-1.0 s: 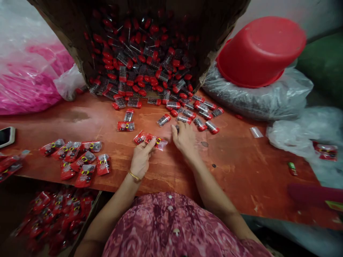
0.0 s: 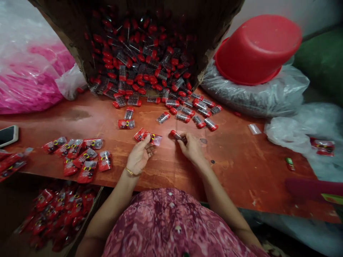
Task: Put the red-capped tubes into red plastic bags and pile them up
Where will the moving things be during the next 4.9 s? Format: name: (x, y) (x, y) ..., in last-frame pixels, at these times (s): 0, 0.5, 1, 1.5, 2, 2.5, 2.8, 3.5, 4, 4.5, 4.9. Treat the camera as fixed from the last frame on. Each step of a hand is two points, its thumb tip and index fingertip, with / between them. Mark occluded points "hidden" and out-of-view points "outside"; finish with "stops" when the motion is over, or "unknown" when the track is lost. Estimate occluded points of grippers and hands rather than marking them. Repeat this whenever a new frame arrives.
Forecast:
red printed plastic bag: (155, 139) (157, 140) (156, 140) (158, 142) (160, 137) (155, 136) (155, 136) (96, 142) (95, 148) stops
red-capped clear tube: (177, 136) (177, 145) (173, 151) (174, 151) (171, 149) (166, 145) (165, 143) hidden hidden hidden hidden
red-capped clear tube: (198, 121) (198, 121) (198, 121) (198, 121) (198, 121) (198, 121) (198, 121) (196, 120) (178, 134) (181, 134) (181, 134)
red printed plastic bag: hidden hidden hidden hidden (143, 136) (143, 136) (143, 136) (143, 136) (144, 136) (146, 138) (150, 136)
left hand: (151, 135)/(151, 138) (153, 135)/(154, 139) (153, 135)/(153, 139) (161, 138)/(160, 142) (168, 143)/(165, 140) (163, 138)/(166, 140) (166, 136)/(165, 136) (93, 140)/(110, 136) (148, 138)/(146, 135) (149, 134)/(147, 132) (149, 133)/(149, 129)
right hand: (179, 140)/(179, 137) (180, 149)/(178, 146) (174, 155)/(175, 146) (177, 157)/(174, 145) (169, 155)/(170, 142) (164, 152)/(165, 139) (165, 150)/(167, 137) (190, 124)/(192, 120) (180, 141)/(175, 138) (160, 142)/(156, 141) (151, 141)/(154, 134)

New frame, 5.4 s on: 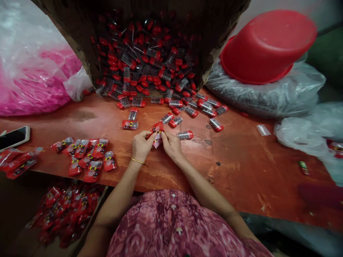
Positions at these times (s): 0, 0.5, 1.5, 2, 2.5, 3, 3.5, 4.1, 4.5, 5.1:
red-capped clear tube: (185, 135) (185, 135) (187, 142) (181, 156) (176, 152) (172, 147) (172, 143) (173, 146) (168, 145) (170, 147)
red printed plastic bag: (158, 132) (163, 129) (161, 138) (165, 140) (163, 139) (164, 134) (164, 131) (164, 135) (160, 133) (165, 136)
left hand: (156, 133)/(154, 135) (154, 130)/(154, 129) (161, 132)/(160, 135) (165, 136)/(164, 141) (170, 140)/(167, 139) (170, 139)/(171, 142) (172, 137)/(174, 140) (171, 139)/(175, 140) (168, 132)/(167, 135) (174, 140)/(175, 139)
right hand: (163, 132)/(161, 139) (169, 129)/(169, 138) (184, 145)/(190, 138) (187, 155)/(179, 158) (182, 151)/(175, 155) (178, 146)/(173, 153) (177, 143)/(172, 145) (181, 145)/(174, 146) (170, 150)/(168, 144) (175, 144)/(171, 148)

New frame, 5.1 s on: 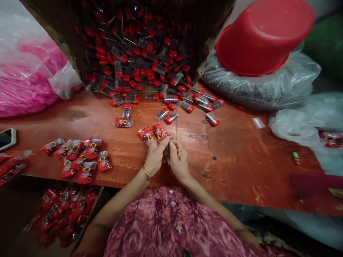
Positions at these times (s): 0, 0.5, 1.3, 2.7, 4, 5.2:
red printed plastic bag: (160, 133) (161, 134) (158, 138) (93, 148) stops
red printed plastic bag: (146, 135) (146, 135) (146, 135) (151, 141) (157, 144) (158, 142)
red-capped clear tube: hidden hidden hidden (175, 133) (175, 133) (174, 151)
red-capped clear tube: hidden hidden hidden (183, 125) (191, 136) (191, 136)
red-capped clear tube: (212, 119) (212, 119) (212, 119) (223, 137) stops
left hand: (169, 137)/(170, 136) (170, 137)/(170, 137) (165, 142)/(168, 144) (152, 139)/(149, 134) (157, 142)/(155, 143) (161, 138)/(159, 141)
right hand: (170, 141)/(167, 145) (169, 147)/(168, 149) (165, 145)/(169, 150) (182, 130)/(181, 119) (169, 141)/(164, 144) (175, 152)/(171, 153)

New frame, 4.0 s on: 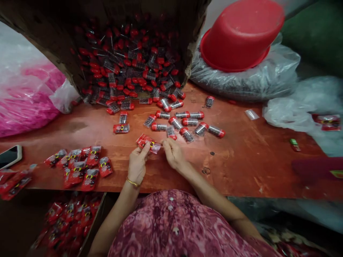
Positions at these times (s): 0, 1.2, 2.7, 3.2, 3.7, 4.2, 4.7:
red printed plastic bag: (153, 146) (154, 143) (155, 136) (155, 136) (152, 136) (153, 136) (156, 136)
red-capped clear tube: (171, 133) (170, 150) (166, 145) (167, 143) (165, 144) (164, 145) hidden
left hand: (152, 143)/(151, 145) (155, 139)/(154, 142) (165, 138)/(165, 139) (164, 140)/(167, 143) (162, 139)/(164, 142) (167, 140)/(165, 141) (163, 136)/(165, 144)
right hand: (165, 141)/(161, 145) (170, 151)/(168, 152) (163, 147)/(164, 148) (166, 142)/(164, 144) unknown

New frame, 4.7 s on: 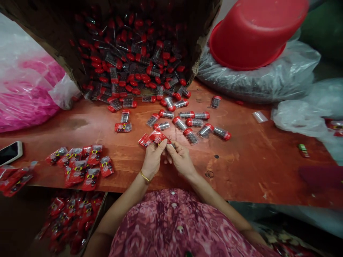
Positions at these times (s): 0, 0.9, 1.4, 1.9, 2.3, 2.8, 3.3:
red printed plastic bag: (159, 138) (111, 147) stops
red printed plastic bag: (145, 141) (145, 141) (149, 143) (165, 140) (163, 143) (150, 143) (159, 154)
red-capped clear tube: (190, 136) (184, 135) (181, 137) (185, 138) (185, 138) (184, 139) (173, 165)
left hand: (167, 139)/(168, 147) (136, 141)/(136, 137) (149, 140)/(149, 137) unknown
right hand: (167, 145)/(164, 147) (184, 138)/(185, 131) (176, 142)/(176, 136) (169, 140)/(168, 148) (166, 144)/(165, 152) (185, 143)/(186, 137) (178, 159)/(178, 169)

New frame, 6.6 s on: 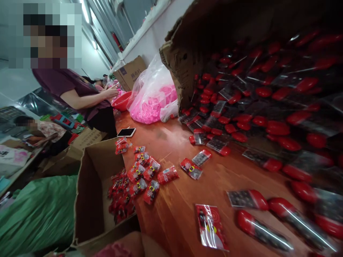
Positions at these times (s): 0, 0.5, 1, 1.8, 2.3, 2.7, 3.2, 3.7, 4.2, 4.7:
red printed plastic bag: (168, 175) (168, 175) (168, 175) (168, 175) (168, 175) (168, 175) (168, 175) (168, 175) (151, 159) (155, 158)
red printed plastic bag: hidden hidden outside outside outside outside outside (174, 173) (169, 168) (180, 176)

